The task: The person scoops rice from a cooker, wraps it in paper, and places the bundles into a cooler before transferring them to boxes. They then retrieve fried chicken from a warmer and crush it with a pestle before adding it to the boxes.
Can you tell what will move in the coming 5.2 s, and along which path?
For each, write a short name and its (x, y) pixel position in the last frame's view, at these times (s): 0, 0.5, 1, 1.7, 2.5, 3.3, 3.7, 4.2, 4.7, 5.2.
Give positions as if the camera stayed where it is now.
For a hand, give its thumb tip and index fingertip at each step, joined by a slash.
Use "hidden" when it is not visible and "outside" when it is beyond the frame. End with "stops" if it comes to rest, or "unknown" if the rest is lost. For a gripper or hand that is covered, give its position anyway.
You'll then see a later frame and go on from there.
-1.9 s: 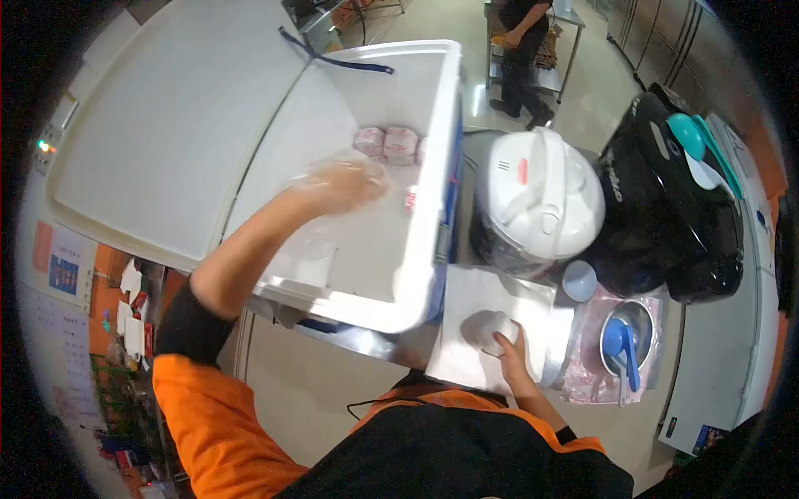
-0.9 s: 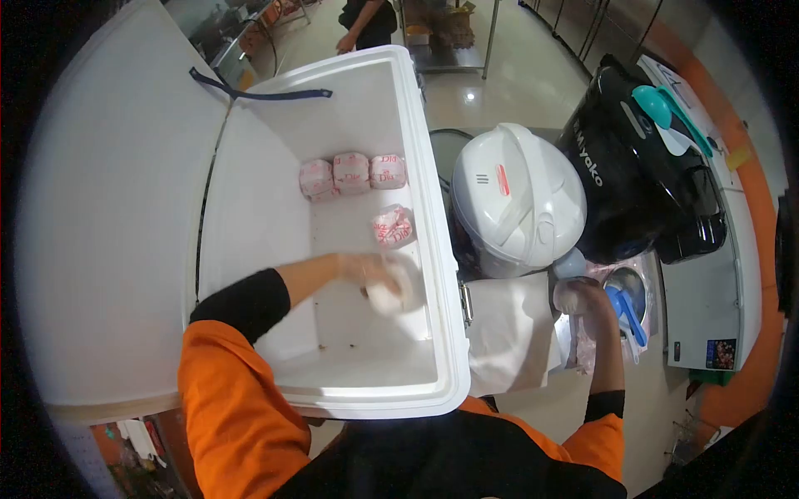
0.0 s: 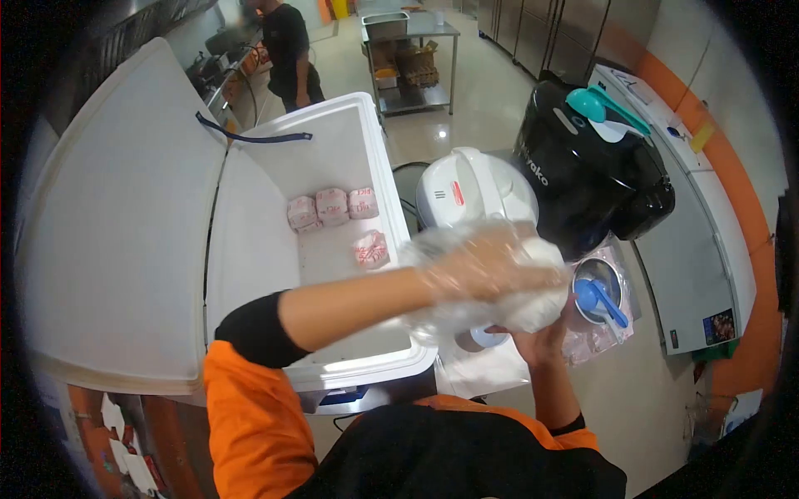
white paper-wrapped rice bundle: (502, 327) (490, 288) (499, 308) (501, 315) (487, 320) (506, 330) (501, 298) (505, 302) (508, 307) (538, 320)
white paper-wrapped rice bundle: (534, 284) (526, 288) (528, 310) (530, 316) (513, 322) (530, 336) (534, 301) (539, 292) (543, 283) (569, 297)
red-printed wrapped rice bundle: (371, 249) (371, 249) (367, 236) (361, 188) (359, 198) (359, 198) (359, 198) (359, 198) (359, 198) hidden
red-printed wrapped rice bundle: (302, 213) (302, 213) (302, 213) (302, 213) (304, 207) (303, 211) (305, 116) (568, 313) (547, 328) (571, 338)
left hand: (553, 279)/(527, 241) (370, 182)/(370, 170) (376, 241)/(379, 232) (370, 196)/(370, 179) (312, 221)/(307, 195) (312, 214)/(305, 201) (311, 115)/(314, 108) (557, 363)/(605, 304) (112, 286)/(46, 277) unknown
right hand: (561, 298)/(526, 270) (552, 296)/(523, 270) (553, 314)/(532, 294) (551, 319)/(529, 303) (539, 321)/(519, 310) (554, 338)/(532, 320) (562, 307)/(532, 283) (563, 268)/(529, 253) (571, 285)/(537, 275) (591, 299)/(565, 288)

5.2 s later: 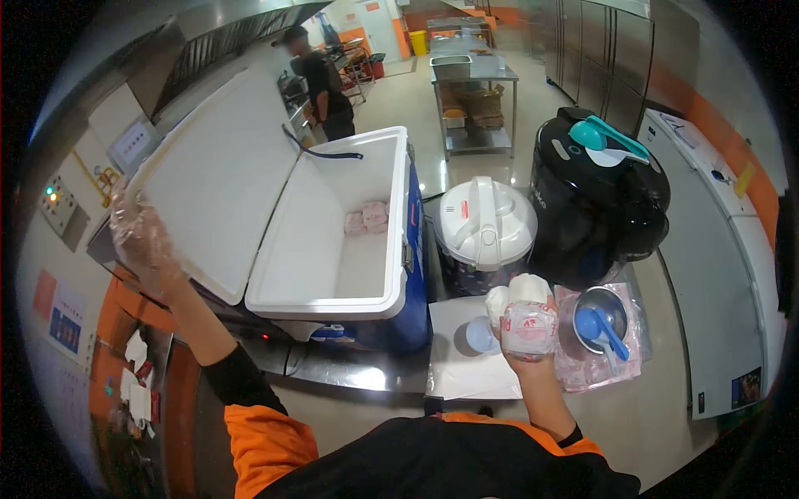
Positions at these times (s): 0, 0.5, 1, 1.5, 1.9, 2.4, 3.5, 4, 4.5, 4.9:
white paper-wrapped rice bundle: (498, 306) (486, 336) (308, 403) (192, 397) (153, 389) hidden (131, 358) (143, 358) (149, 360) (143, 356)
white paper-wrapped rice bundle: (529, 291) (512, 317) (310, 386) (195, 411) (150, 377) (127, 352) (129, 353) (131, 390) (139, 395) (139, 395)
red-printed wrapped rice bundle: (529, 329) (525, 359) (280, 430) (177, 428) (146, 424) (156, 404) hidden (148, 402) stops
blue cooler lid with white underside: (210, 187) (322, 214) (284, 260) stops
left hand: (143, 194)/(135, 177) (380, 297)/(395, 279) (330, 469)/(309, 429) (172, 427)/(173, 420) (138, 424)/(140, 421) (155, 397)/(155, 400) (119, 371)/(119, 372) (127, 386)/(130, 389) (121, 390)/(123, 392) (126, 429)/(129, 431)
right hand: (551, 295)/(527, 282) (537, 319)/(508, 310) (327, 386)/(312, 389) (188, 400)/(194, 410) (144, 369)/(152, 377) (121, 346)/(129, 349) (128, 356)/(130, 353) (141, 358)/(140, 353) (152, 364)/(145, 356) (143, 358)/(141, 352)

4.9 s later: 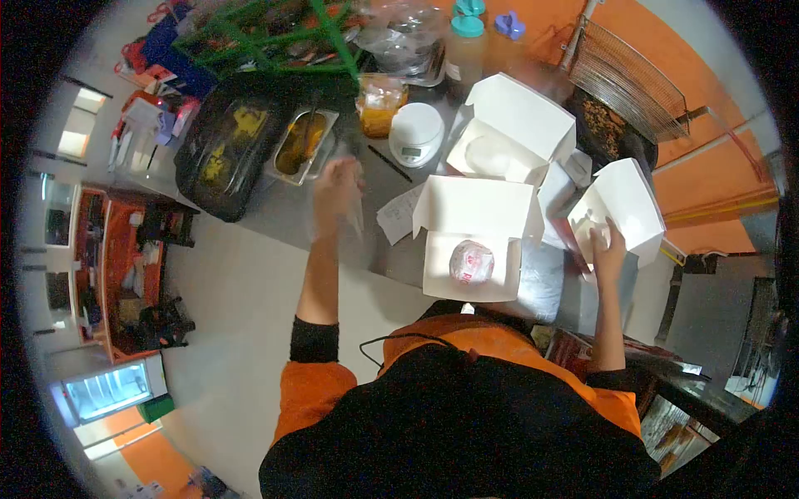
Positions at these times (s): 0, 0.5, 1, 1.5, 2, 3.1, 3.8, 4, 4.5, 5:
white and red takeaway box: (474, 240) (474, 240) (476, 242) (486, 245) (485, 242) outside stops
left hand: (351, 161)/(351, 162) (352, 225)/(350, 225) (377, 227)/(375, 224) (443, 264)/(435, 248) (439, 258)/(433, 247) outside outside outside outside outside
right hand: (594, 232)/(607, 219) (578, 237)/(580, 229) (515, 268)/(528, 242) (528, 276)/(537, 249) (526, 274)/(536, 249) outside outside outside outside outside

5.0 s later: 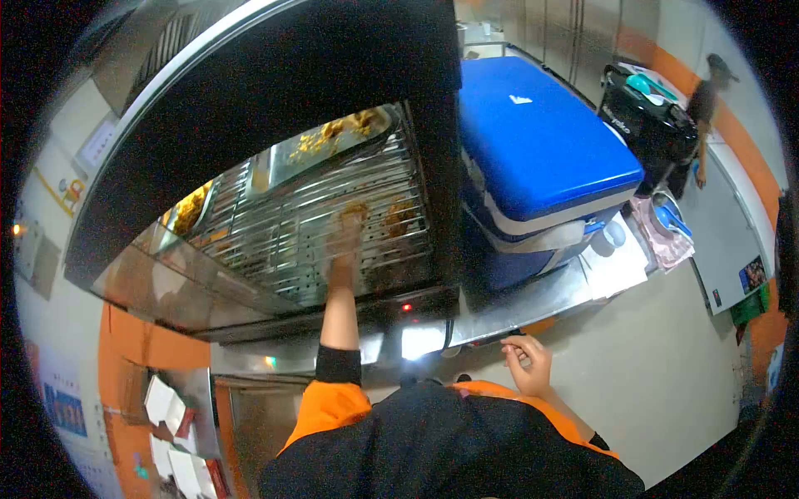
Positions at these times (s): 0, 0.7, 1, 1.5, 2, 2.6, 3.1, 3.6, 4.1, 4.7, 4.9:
fried chicken piece: (353, 215) (326, 221) (314, 190) (311, 196) (308, 201) (308, 201) (310, 199) (304, 204) (290, 295) (175, 448) (157, 463)
fried chicken piece: hidden hidden hidden hidden hidden hidden hidden (305, 186) (287, 270) (164, 448) (150, 464)
left hand: (355, 218)/(356, 210) (340, 248)/(332, 220) (323, 184)/(318, 172) (331, 150)/(328, 137) (306, 162)/(302, 145) (279, 186)/(275, 166) (299, 203)/(303, 177) (318, 196)/(306, 172) (292, 312)/(296, 273) (165, 459)/(168, 438) (150, 471)/(152, 456)
right hand: (509, 348)/(506, 343) (484, 345)/(480, 341) (506, 346)/(502, 342) (528, 348)/(524, 342) (517, 349)/(514, 343) (509, 353)/(505, 347) (499, 354)/(495, 350) (497, 357)/(494, 353) (444, 359)/(440, 356) (242, 446)/(241, 445) (197, 436)/(196, 434)

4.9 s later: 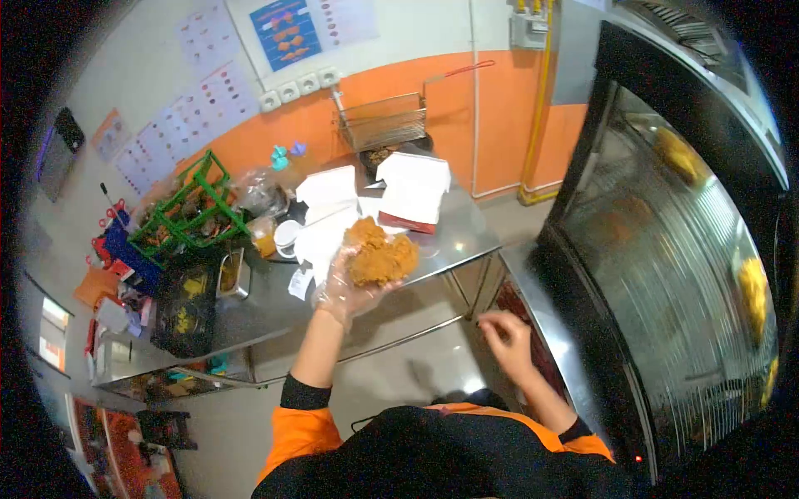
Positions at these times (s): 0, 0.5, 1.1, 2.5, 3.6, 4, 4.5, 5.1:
fried chicken piece: (388, 259) (368, 113) (390, 138) (385, 106) stops
fried chicken piece: (365, 235) (353, 129) (380, 152) hidden (385, 161) (384, 160) (388, 166) (386, 157)
dark stone pestle: hidden (414, 142) (421, 140) (406, 122) (398, 127) (391, 116) (393, 124) (397, 125)
left hand: (354, 243)/(379, 231) (367, 139)/(367, 135) (395, 159)/(383, 152) (387, 150)/(382, 150) (380, 153)/(384, 149) (379, 150)/(384, 147) (377, 155)/(379, 153) (382, 144)/(384, 139)
right hand: (485, 324)/(484, 318) (436, 138)/(438, 136) (423, 145)/(427, 139) (415, 133)/(412, 120) (408, 139)/(400, 128) (401, 133)/(396, 119) (407, 137)/(400, 126) (407, 138)/(401, 128)

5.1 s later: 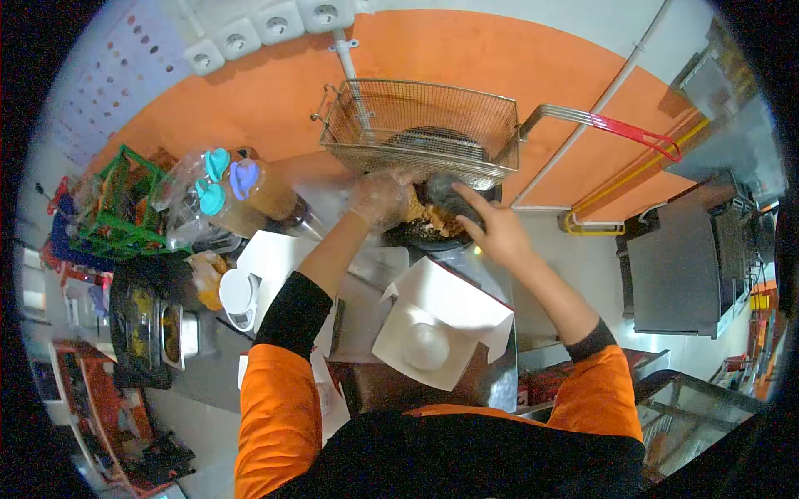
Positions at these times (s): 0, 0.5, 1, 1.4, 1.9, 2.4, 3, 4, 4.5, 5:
white and red takeaway box: (328, 397) (328, 397) (328, 397) (328, 397) (328, 397) (328, 397) (280, 381) (281, 373) (280, 374) (277, 363)
fried chicken piece: (442, 220) (442, 220) (452, 214) (476, 208) (480, 197) (269, 403) (291, 432) (267, 418) (273, 417) (281, 413)
dark stone pestle: (452, 196) (444, 211) (490, 220) (528, 247) (535, 250) (516, 263) (301, 356) (309, 363) (308, 362) (313, 357)
left hand: (409, 193)/(417, 177) (414, 184)/(414, 173) (439, 196)/(436, 183) (460, 217)/(459, 203) (442, 207)/(444, 186) (291, 413)/(276, 379) (329, 413)/(305, 400) (288, 418)/(291, 410) (287, 420)/(293, 407) (279, 410)/(279, 392)
right hand: (461, 224)/(458, 192) (450, 223)/(446, 193) (496, 238)/(498, 207) (532, 265)/(539, 239) (540, 269)/(548, 246) (516, 294)/(532, 257) (314, 383)/(311, 344) (324, 384)/(313, 349) (323, 384)/(312, 348) (332, 381)/(326, 336)

